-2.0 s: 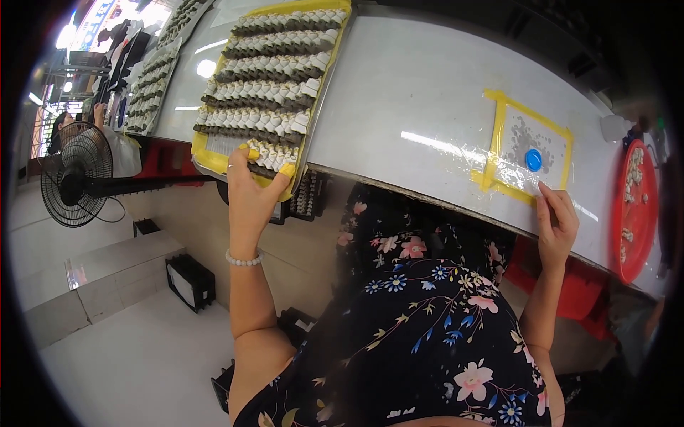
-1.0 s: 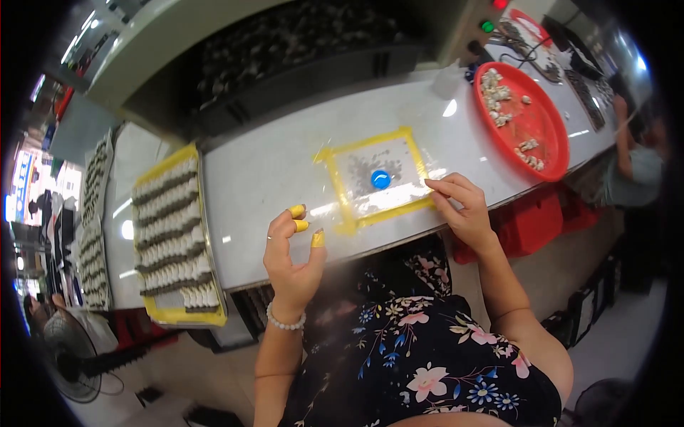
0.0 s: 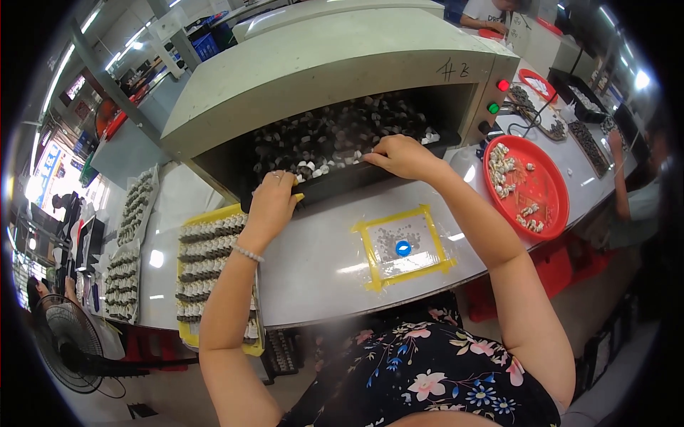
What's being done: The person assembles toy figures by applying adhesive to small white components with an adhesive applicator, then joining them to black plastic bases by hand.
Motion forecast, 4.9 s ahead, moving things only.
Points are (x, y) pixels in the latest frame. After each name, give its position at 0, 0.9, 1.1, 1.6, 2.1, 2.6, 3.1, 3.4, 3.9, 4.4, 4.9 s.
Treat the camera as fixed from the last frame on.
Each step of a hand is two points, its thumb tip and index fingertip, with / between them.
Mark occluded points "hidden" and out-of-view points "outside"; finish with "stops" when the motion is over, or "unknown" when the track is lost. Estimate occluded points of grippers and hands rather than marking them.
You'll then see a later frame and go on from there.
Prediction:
handful of black-and-white toy bases: hidden hidden hidden hidden (364, 149) (363, 146) (363, 142) (365, 141) (365, 137) (350, 121) (365, 123)
left hand: (294, 195)/(291, 182) (334, 161)/(319, 138) (360, 160)/(342, 135) (372, 165)/(359, 142) (362, 166)/(356, 140) (364, 165)/(360, 141) (364, 159)/(361, 140) (365, 159)/(363, 141) (365, 152)/(364, 146) (358, 140)/(349, 110) (367, 144)/(355, 112)
right hand: (368, 156)/(378, 158) (352, 130)/(360, 114) (361, 122)/(370, 100) (369, 138)/(377, 128) (376, 162)/(380, 137) (371, 163)/(368, 138) (373, 155)/(371, 135) (375, 160)/(371, 141) (371, 152)/(371, 138) (359, 138)/(356, 112) (369, 137)/(363, 116)

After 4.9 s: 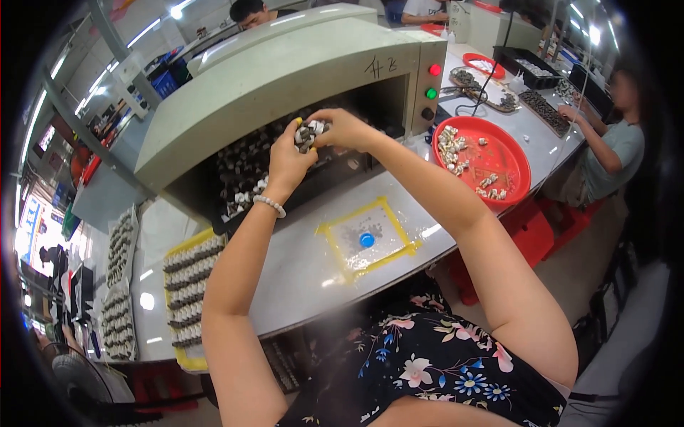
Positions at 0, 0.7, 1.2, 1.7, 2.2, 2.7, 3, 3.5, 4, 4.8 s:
handful of black-and-white toy bases: (309, 133) (275, 249) (288, 251) stops
handful of black-and-white toy bases: hidden hidden hidden hidden (272, 179) (277, 172) (277, 169) (266, 166) (249, 166) (280, 258)
black-and-white toy base: hidden (349, 197) (349, 197) (350, 196) (309, 223) (309, 223) (309, 223) (309, 223) (309, 223) hidden
left hand: (313, 151)/(298, 125) (287, 259)/(267, 237) (292, 267)/(265, 238) (272, 238)/(254, 216) (266, 193)/(253, 178) (281, 189)/(273, 174) (285, 190)/(273, 175) (266, 180)/(263, 163) (257, 186)/(241, 159) (284, 275)/(265, 248)
right hand: (313, 144)/(306, 127) (286, 254)/(274, 234) (298, 238)/(284, 225) (354, 199)/(346, 194) (283, 183)/(280, 166) (276, 184)/(277, 169) (276, 184)/(278, 168) (262, 173)/(262, 164) (246, 176)/(241, 160) (286, 263)/(275, 247)

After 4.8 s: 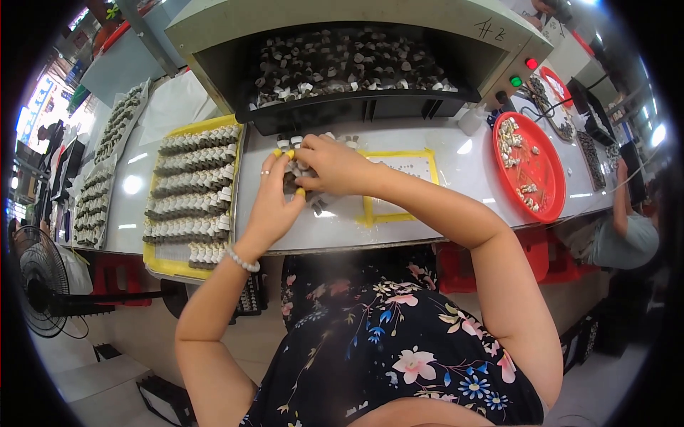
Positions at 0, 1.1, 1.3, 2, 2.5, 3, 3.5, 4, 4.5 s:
black plastic bin: (353, 79) (357, 69) (353, 65) stops
round red plastic tray: (529, 167) (529, 167) (529, 167) (522, 166) (520, 162) (546, 162) (559, 160) (559, 167) (571, 177)
pile of small white-and-gold components: (511, 142) (511, 142) (511, 142) (493, 148) (503, 165) (516, 175) (521, 174) (496, 163) (481, 171)
left hand: (298, 193)/(288, 156) (317, 218)/(283, 182) (314, 216)/(284, 182) (314, 214)/(288, 183) (322, 212)/(301, 182) (481, 244)/(493, 198) (494, 246)/(511, 203) (483, 241)/(496, 208) (478, 243)/(487, 214)
right hand: (305, 181)/(299, 159) (340, 100)/(335, 73) (450, 131)/(451, 111) (496, 119)/(502, 121) (554, 188)/(565, 194) (582, 189)/(592, 180) (585, 173)/(604, 158) (581, 188)/(603, 172) (588, 208)/(608, 198)

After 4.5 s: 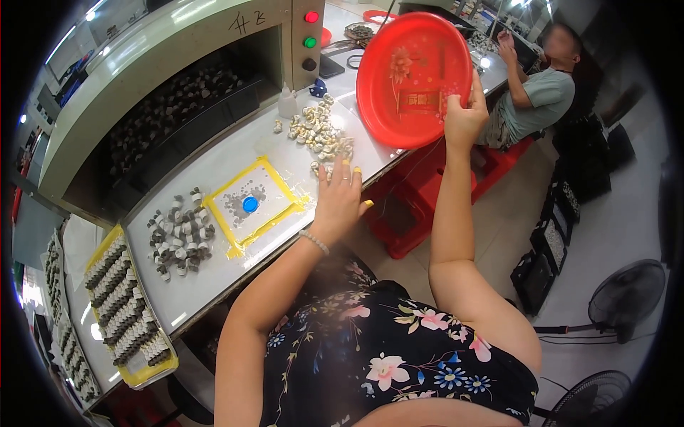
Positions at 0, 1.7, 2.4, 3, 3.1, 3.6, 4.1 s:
round red plastic tray: (414, 81) (398, 105) stops
black-and-white toy base: hidden hidden (195, 249) (237, 238) (242, 233) (246, 231) (247, 230)
small white-and-gold component: hidden hidden hidden (283, 202) (283, 197) (267, 199) (257, 203)
left hand: (367, 202)/(357, 172) (274, 262)/(265, 245) (219, 263)/(208, 247) (243, 249)/(230, 232) (246, 244)/(234, 227) (250, 242)/(238, 225) (251, 241)/(240, 224)
right hand: (453, 95)/(469, 71) (323, 108)/(326, 102) (286, 189)/(281, 180) (286, 206)/(282, 196) (290, 205)/(282, 193) (276, 203)/(267, 194) (267, 204)/(259, 199)

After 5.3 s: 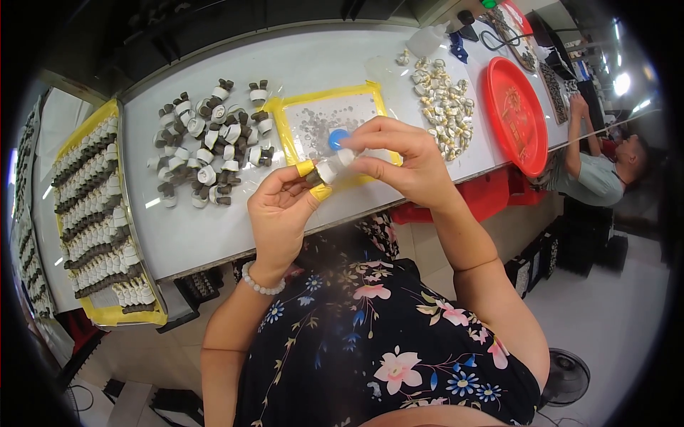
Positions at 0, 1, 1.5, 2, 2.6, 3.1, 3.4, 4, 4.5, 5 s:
black-and-white toy base: (326, 171) (261, 212) (240, 187) (241, 210) stops
small white-and-gold component: (345, 156) (266, 197) (248, 175) (245, 192) stops
black-and-white toy base: hidden hidden (184, 178) (184, 178) (277, 165) (316, 195) (325, 193) (327, 190) (328, 188) (216, 200)
small white-and-gold component: hidden (437, 134) (421, 129) (407, 135) (379, 147) (346, 140) (343, 141) (348, 160) (339, 180) (220, 185)
left hand: (322, 189)/(313, 163) (255, 226)/(247, 214) (232, 208)/(224, 188) (262, 203)/(232, 184) (271, 179)/(270, 151) (310, 210)/(309, 180) (317, 203)/(312, 176) unknown
right hand: (356, 167)/(345, 143) (441, 142)/(445, 126) (427, 137)/(429, 128) (414, 141)/(414, 125) (386, 155)/(387, 143) (357, 148)/(350, 132) (353, 143)/(346, 132) (358, 170)/(352, 150) (351, 193)/(340, 173) (437, 131)/(441, 118)

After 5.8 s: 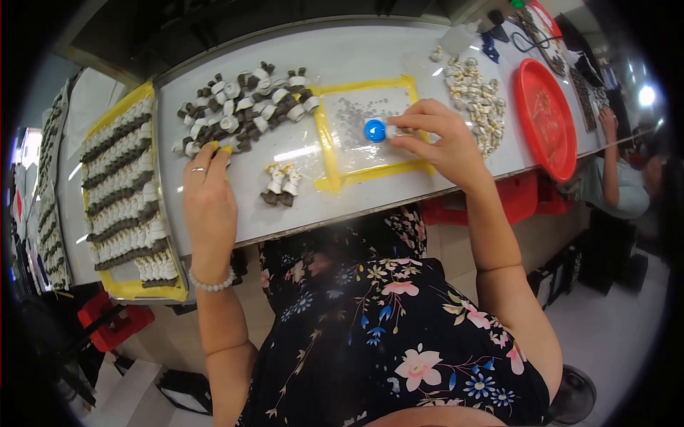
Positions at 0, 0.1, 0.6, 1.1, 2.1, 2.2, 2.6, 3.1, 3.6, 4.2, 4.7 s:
black-and-white toy base: (219, 156) (218, 158) (220, 176) (362, 182) (368, 183) (364, 194) (234, 188) (297, 189) stops
small white-and-gold component: (391, 130) (382, 130) (377, 127) (391, 133) (382, 181) (384, 188) (238, 175) (301, 172) stops
black-and-white toy base: (201, 169) (201, 169) (201, 169) (201, 169) (201, 169) (201, 169) (201, 169) (201, 169) (211, 174) (218, 176) (260, 172)
small white-and-gold component: hidden hidden hidden hidden hidden hidden (470, 139) (427, 143) (418, 137) (377, 130) (390, 123)
left hand: (219, 176)/(221, 152) (222, 179)/(222, 154) (227, 188)/(216, 163) (338, 173)/(351, 161) (353, 189)/(352, 176) (336, 202)/(332, 182) (234, 202)/(221, 191) (234, 198)/(219, 186) (209, 190)/(194, 169) (218, 187)/(213, 163) (243, 183)/(252, 158)
right hand: (402, 139)/(397, 117) (389, 141)/(384, 119) (387, 136)/(378, 117) (394, 146)/(387, 124) (387, 196)/(380, 167) (405, 187)/(400, 155) (471, 151)/(465, 132) (431, 150)/(434, 138) (425, 145)/(422, 126) (387, 138)/(380, 123) (398, 133)/(388, 115)

